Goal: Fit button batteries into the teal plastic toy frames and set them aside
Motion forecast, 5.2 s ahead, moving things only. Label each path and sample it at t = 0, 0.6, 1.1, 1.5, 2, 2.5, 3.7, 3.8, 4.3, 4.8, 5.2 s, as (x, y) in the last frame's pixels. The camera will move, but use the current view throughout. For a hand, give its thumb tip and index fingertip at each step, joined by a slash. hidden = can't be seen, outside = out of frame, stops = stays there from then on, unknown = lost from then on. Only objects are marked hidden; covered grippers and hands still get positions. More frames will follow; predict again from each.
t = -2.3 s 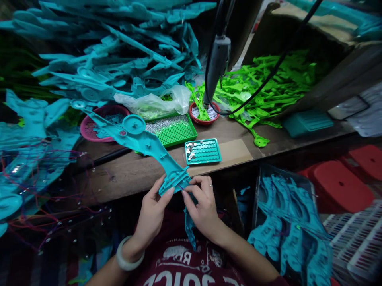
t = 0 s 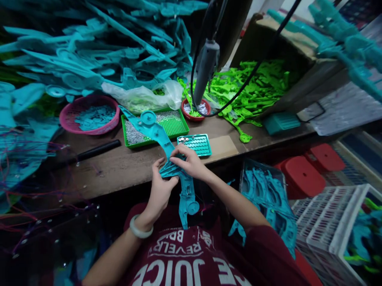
teal plastic toy frame with wires: (170, 153) (168, 157) (172, 157) (172, 155) (168, 156) (170, 157) (179, 155) (188, 159) (178, 155) (183, 155) (168, 154)
left hand: (180, 174)/(165, 160) (185, 175)/(182, 175) (189, 174)/(190, 172) (180, 172)/(183, 169) (176, 173)/(182, 171) (178, 172)/(185, 175) (189, 184)/(189, 182) (197, 192)/(198, 188) (192, 183)/(192, 188) (191, 200)/(193, 191) (186, 192)/(186, 193)
right hand: (169, 159)/(171, 160) (168, 161)/(170, 162) (179, 149)/(178, 151) (178, 154)/(176, 155) (178, 159)/(173, 157) (183, 149)/(177, 149) (229, 140)/(231, 139) (221, 140)/(223, 139) (234, 123)/(235, 121) (253, 124)/(255, 123) (235, 126)/(235, 125)

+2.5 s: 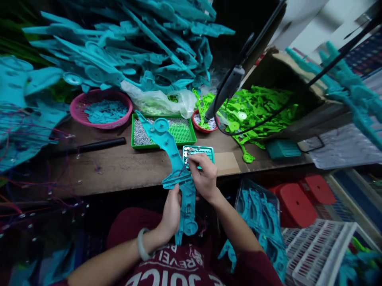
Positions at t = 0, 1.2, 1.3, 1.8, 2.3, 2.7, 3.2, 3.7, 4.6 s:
teal plastic toy frame with wires: (177, 165) (185, 164) (194, 170) (183, 164) (188, 165) (174, 161) (168, 161) (144, 149) (148, 140)
left hand: (181, 182)/(188, 185) (192, 197)/(190, 194) (200, 207)/(199, 203) (194, 196)/(192, 200) (190, 214)/(193, 204) (186, 205)/(186, 205) (179, 204)/(178, 202) (167, 196)/(163, 191) (153, 185)/(161, 178)
right hand: (192, 160)/(187, 159) (243, 161)/(245, 160) (234, 159)/(236, 158) (252, 146)/(253, 145) (271, 151)/(273, 150) (252, 149)/(253, 148) (278, 148)/(276, 143) (200, 153)/(199, 153) (192, 150)/(190, 152)

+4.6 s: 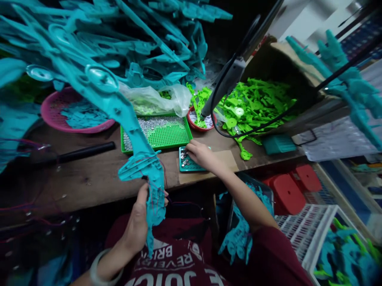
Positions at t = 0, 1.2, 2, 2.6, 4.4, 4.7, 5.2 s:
teal plastic toy frame with wires: (140, 146) (152, 148) (144, 145) (152, 145) hidden hidden hidden
teal plastic toy frame: hidden hidden hidden hidden hidden (250, 225) (287, 241)
silver button battery: hidden hidden (187, 163) (169, 193) hidden hidden hidden
left hand: (148, 199)/(157, 186) (164, 189)/(167, 182) (159, 181)/(168, 186) (164, 186)/(172, 178) (205, 255)/(207, 243) (232, 239)/(238, 232) (240, 252)/(237, 253)
right hand: (189, 152)/(187, 154) (171, 198)/(163, 198) (188, 166)/(189, 168) (174, 195)/(170, 194) (264, 226)/(264, 226) (244, 223)/(251, 217) (283, 245)/(281, 233)

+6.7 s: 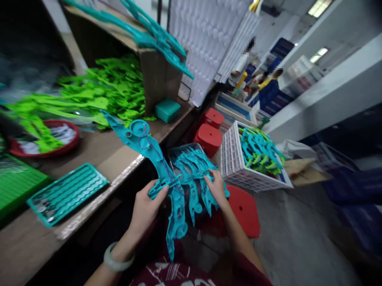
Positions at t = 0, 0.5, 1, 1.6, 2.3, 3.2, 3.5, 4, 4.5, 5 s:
teal plastic toy frame with wires: (167, 174) (115, 202) (25, 252) outside outside outside outside outside outside (5, 266)
left hand: (168, 185)/(166, 185) (107, 232)/(114, 220) outside unknown
right hand: (204, 176)/(205, 170) (38, 138)/(50, 100) outside outside unknown

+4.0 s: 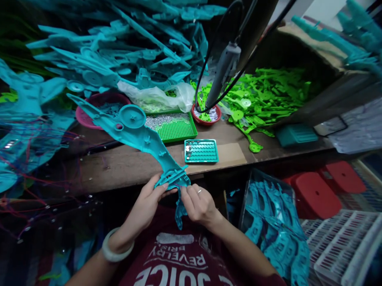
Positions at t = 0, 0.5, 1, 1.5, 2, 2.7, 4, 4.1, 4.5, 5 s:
teal plastic toy frame with wires: (167, 163) (173, 163) (178, 166) (184, 163) (187, 159) (194, 155) (169, 147) (178, 151) (183, 161) (179, 151)
left hand: (170, 182)/(173, 177) (180, 180)/(178, 173) (186, 181)/(185, 175) (191, 178)/(189, 177) (189, 179)/(186, 182) (196, 176)/(192, 171) (186, 172)/(192, 177) (188, 177)/(193, 182) (186, 224)/(190, 205) (191, 204)/(186, 196)
right hand: (183, 191)/(181, 189) (186, 187)/(186, 185) (192, 190)/(191, 189) (193, 183)/(191, 185) (189, 171)/(189, 172) (208, 156)/(206, 157) (224, 116)/(226, 122) (232, 110)/(231, 118) (211, 118)/(212, 117) (248, 111)/(246, 117)

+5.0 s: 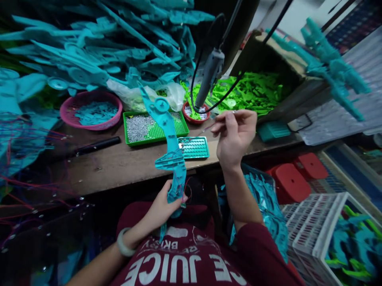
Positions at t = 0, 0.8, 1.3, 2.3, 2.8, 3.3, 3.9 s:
teal plastic toy frame with wires: (173, 148) (130, 128) (140, 126) (151, 125) (149, 127) (147, 129) (143, 128)
silver button battery: hidden hidden (183, 137) (160, 163) stops
left hand: (187, 196)/(181, 189) (156, 163)/(159, 164) (162, 162)/(163, 163) (159, 164)/(160, 152) (159, 167)/(160, 153) (159, 164)/(159, 157) (157, 164)/(159, 156)
right hand: (232, 109)/(231, 114) (188, 137)/(188, 138) (185, 138)/(185, 141) (164, 165)/(162, 165) (167, 166)/(161, 165) (182, 141)/(184, 143) (184, 146)/(183, 144)

